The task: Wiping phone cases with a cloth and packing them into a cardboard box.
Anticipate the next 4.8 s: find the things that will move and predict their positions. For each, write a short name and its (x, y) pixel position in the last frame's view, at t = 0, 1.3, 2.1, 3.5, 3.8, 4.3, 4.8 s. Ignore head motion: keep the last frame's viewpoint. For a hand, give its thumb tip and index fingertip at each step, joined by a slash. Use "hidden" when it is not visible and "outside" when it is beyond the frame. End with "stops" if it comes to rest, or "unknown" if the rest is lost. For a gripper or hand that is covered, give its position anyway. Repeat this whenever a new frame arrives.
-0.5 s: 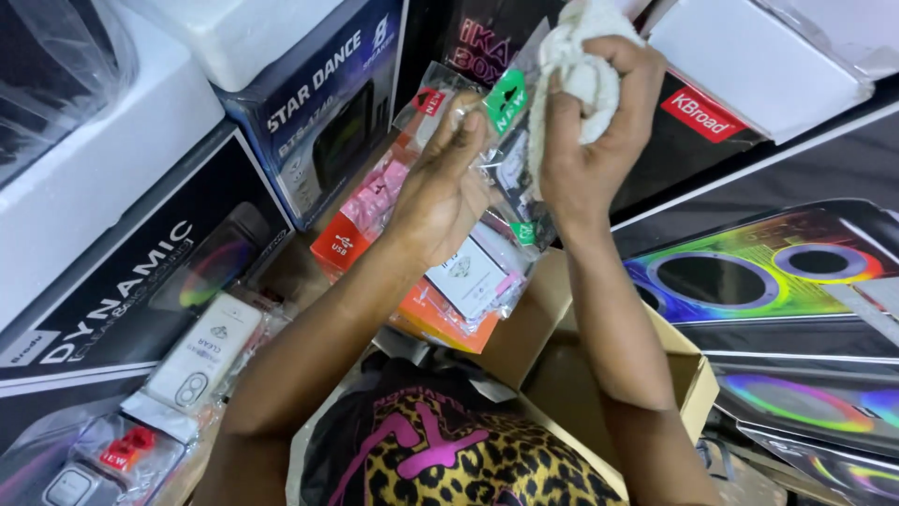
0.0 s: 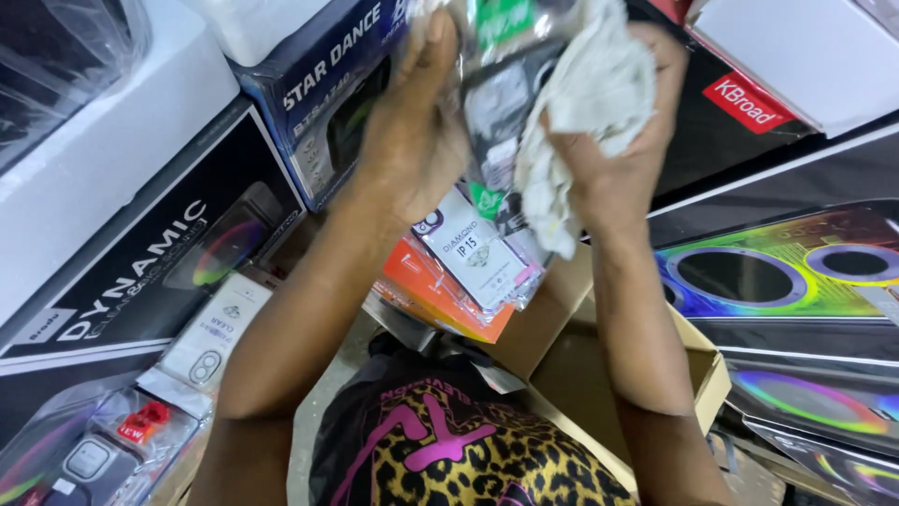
white cloth: (587, 112) (460, 197) (528, 139) (500, 181) (431, 217) (510, 152) hidden
phone case in clear sleeve with green label: (503, 105) (467, 69) (501, 98) (466, 144) (420, 114) (406, 168) (576, 286)
left hand: (457, 54)/(471, 17) (386, 11)/(483, 57) (431, 85)/(512, 81) (451, 79)/(493, 93) (358, 57)/(431, 43) (332, 110)/(380, 99) (577, 244)/(607, 196)
right hand: (561, 129)/(621, 40) (453, 237)/(446, 192) (475, 184)/(539, 121) (488, 156)/(503, 131) (421, 224)/(439, 181) (533, 121)/(537, 85) (556, 353)/(608, 260)

